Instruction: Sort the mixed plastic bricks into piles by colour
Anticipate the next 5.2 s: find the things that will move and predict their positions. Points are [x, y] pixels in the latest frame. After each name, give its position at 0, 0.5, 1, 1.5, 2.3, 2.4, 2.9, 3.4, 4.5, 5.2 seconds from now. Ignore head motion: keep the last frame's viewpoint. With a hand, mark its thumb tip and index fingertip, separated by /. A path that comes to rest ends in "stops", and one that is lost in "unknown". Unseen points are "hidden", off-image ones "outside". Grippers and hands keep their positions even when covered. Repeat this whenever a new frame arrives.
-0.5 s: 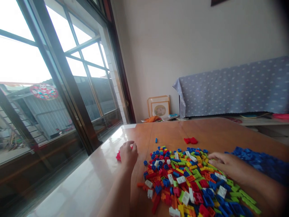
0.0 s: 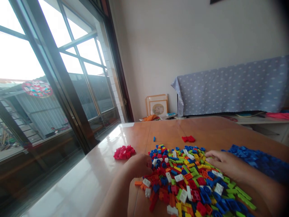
long flat red brick: hidden hidden hidden [180, 161] [204, 142] [208, 143] [207, 141] [194, 137] [193, 138] hidden
left hand: [149, 173]/[151, 171] [149, 175]/[151, 175] [171, 163]/[168, 165] [184, 162]/[178, 162] [152, 145]/[152, 148] [151, 144]/[153, 148] [145, 141]/[149, 144] [150, 143]/[152, 146] [154, 145]/[153, 147] [155, 146]/[154, 147]

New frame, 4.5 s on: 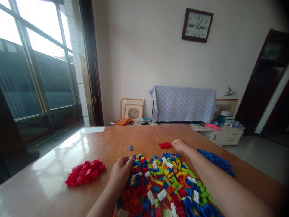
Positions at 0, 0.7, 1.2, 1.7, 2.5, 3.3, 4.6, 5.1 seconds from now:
left hand: [134, 157]/[132, 160] [136, 159]/[132, 160] [137, 160]/[133, 161] [138, 161]/[134, 162] [138, 161]/[134, 162] [138, 162]/[135, 162] [136, 156]/[135, 159] [134, 156]/[133, 161]
right hand: [171, 144]/[173, 142] [179, 152]/[180, 153] [230, 164]/[229, 167] [235, 175]/[231, 174] [214, 183]/[213, 183] [204, 187]/[201, 182] [183, 168]/[179, 168] outside/[163, 194]

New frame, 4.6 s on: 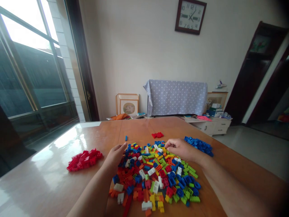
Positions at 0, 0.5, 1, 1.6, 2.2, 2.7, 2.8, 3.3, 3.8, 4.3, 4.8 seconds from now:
small red brick: hidden hidden hidden hidden hidden [130, 151] [118, 154] hidden hidden hidden hidden
left hand: [128, 143]/[128, 147] [127, 143]/[127, 148] [131, 144]/[130, 147] [134, 146]/[133, 148] [151, 159]/[151, 155] [132, 155]/[131, 153] [119, 157]/[118, 155] [118, 158]/[119, 159] [124, 152]/[117, 160] [125, 154]/[121, 156] [155, 164]/[151, 161]
right hand: [168, 150]/[166, 150] [165, 191]/[150, 170] [161, 157]/[157, 148] [169, 150]/[167, 149] [159, 156]/[156, 153] [155, 160]/[153, 154] [156, 158]/[155, 153] [158, 157]/[156, 151] [158, 157]/[157, 151] [157, 158]/[156, 152] [153, 162]/[149, 156]

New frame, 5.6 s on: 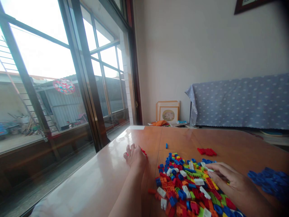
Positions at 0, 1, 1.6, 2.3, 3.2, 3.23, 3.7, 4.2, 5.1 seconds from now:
small red brick: hidden hidden hidden hidden [211, 178] [210, 178] [198, 176] [180, 158] hidden
left hand: [141, 153]/[141, 151] [192, 183]/[191, 174] [186, 175]/[190, 177] [187, 179]/[192, 181] [205, 188]/[204, 181] [206, 189]/[204, 181] [202, 183]/[199, 176] [180, 162]/[180, 159] [130, 148]/[128, 149]
right hand: [211, 175]/[207, 169] [215, 192]/[205, 175] [214, 176]/[209, 172] [229, 180]/[226, 182] unknown

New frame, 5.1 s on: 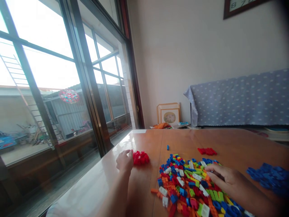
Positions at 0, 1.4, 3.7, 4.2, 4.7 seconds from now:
left hand: [133, 150]/[131, 152] [141, 150]/[139, 146] [153, 163]/[154, 165] [165, 174]/[170, 175] [180, 166]/[179, 165]

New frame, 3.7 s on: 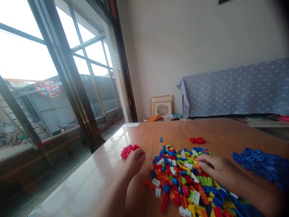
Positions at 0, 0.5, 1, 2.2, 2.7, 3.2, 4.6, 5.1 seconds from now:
small red brick: hidden hidden hidden [146, 153] [135, 161] [134, 159] hidden hidden
left hand: [145, 156]/[147, 158] [158, 167]/[163, 167] [173, 157]/[172, 157] [147, 156]/[148, 153] [133, 165]/[134, 160] [133, 162]/[133, 161] [174, 158]/[175, 157] [146, 156]/[146, 154]
right hand: [200, 164]/[198, 164] [201, 163]/[198, 165] [203, 162]/[201, 166] [206, 160]/[203, 163] [206, 162]/[202, 163] [206, 162]/[201, 163] [208, 159]/[204, 161] [207, 160]/[203, 161]

